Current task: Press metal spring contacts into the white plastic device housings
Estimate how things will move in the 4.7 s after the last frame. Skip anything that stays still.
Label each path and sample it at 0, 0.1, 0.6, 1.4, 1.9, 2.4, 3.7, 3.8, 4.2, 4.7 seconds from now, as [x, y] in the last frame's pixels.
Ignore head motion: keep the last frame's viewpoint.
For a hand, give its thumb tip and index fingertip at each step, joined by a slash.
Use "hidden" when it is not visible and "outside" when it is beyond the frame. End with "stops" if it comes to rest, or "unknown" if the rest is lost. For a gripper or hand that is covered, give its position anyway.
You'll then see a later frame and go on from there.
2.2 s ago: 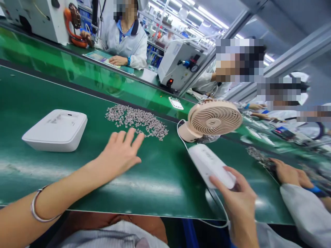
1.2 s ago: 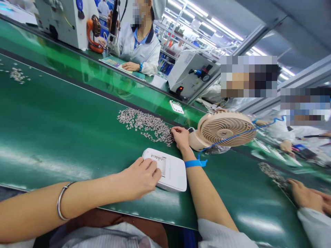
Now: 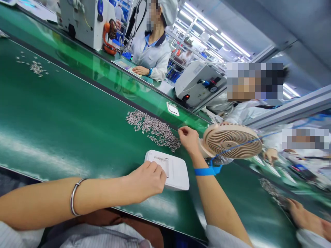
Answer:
white plastic device housing: [168, 170] [166, 167] [162, 157] [156, 161] [156, 160] [158, 159] [155, 162] stops
small metal spring contact: [178, 129] [181, 132] [184, 152] [172, 162] hidden hidden [169, 160] [170, 161] stops
left hand: [152, 179]/[157, 174] [159, 186]/[159, 177] [166, 193]/[158, 164] [165, 187]/[167, 172] [170, 183]/[169, 168] [167, 175]/[167, 174] [166, 184]/[166, 169] [166, 185]/[167, 170] stops
right hand: [179, 131]/[177, 132] [182, 134]/[179, 133] [186, 153]/[186, 153] [174, 162]/[172, 165] [171, 165]/[169, 170] [171, 170]/[171, 169] [174, 160]/[171, 165] [175, 161]/[172, 166] stops

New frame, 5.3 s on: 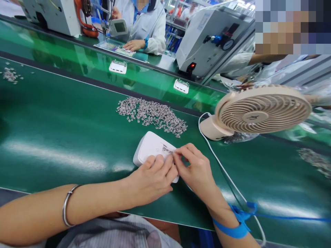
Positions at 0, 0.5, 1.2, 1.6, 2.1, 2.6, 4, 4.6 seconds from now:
white plastic device housing: [156, 155] [156, 155] [153, 153] [153, 154] [152, 153] [152, 154] [153, 153] [84, 124]
small metal spring contact: [172, 152] [172, 152] [169, 158] [169, 160] [169, 153] [169, 153] hidden hidden
left hand: [171, 183]/[174, 164] [171, 181]/[171, 163] [173, 165]/[167, 158] [168, 161]/[166, 162] [172, 177]/[165, 159] [171, 180]/[169, 160] [170, 178]/[169, 160] [126, 127]/[130, 108]
right hand: [177, 153]/[174, 159] [177, 153]/[173, 155] [175, 162]/[168, 161] [172, 163]/[168, 166] [175, 153]/[171, 155] [175, 153]/[171, 157] [171, 152]/[171, 149] [173, 143]/[170, 146]

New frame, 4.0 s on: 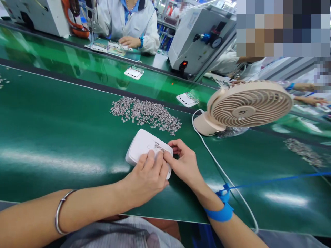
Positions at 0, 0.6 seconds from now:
white plastic device housing: [149, 152] [76, 128]
left hand: [166, 177]/[165, 159] [121, 128]/[123, 109]
right hand: [166, 151]/[167, 148] [168, 142]/[166, 144]

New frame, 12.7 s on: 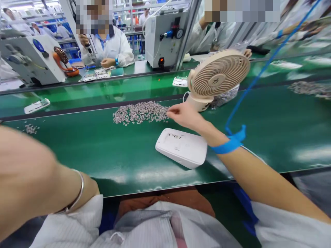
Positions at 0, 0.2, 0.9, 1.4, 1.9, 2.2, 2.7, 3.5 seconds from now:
white plastic device housing: [182, 147] [182, 147] [154, 138] [142, 138] stops
small metal spring contact: hidden hidden [164, 118] [154, 131] [152, 132] [153, 131] stops
right hand: [169, 113]/[169, 117] [165, 121]/[165, 123] [167, 116]/[166, 113] [156, 131]/[156, 134] [154, 132]/[153, 135] [156, 131]/[153, 135] [158, 135]/[152, 136] [157, 131]/[153, 129]

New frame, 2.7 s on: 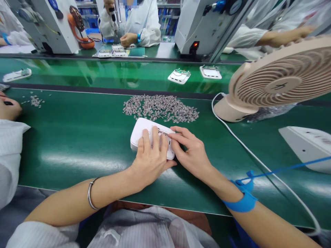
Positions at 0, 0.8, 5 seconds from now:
white plastic device housing: [153, 138] [153, 137] [1, 133]
right hand: [174, 139]/[164, 138] [173, 134]/[168, 131] [178, 114]/[176, 115]

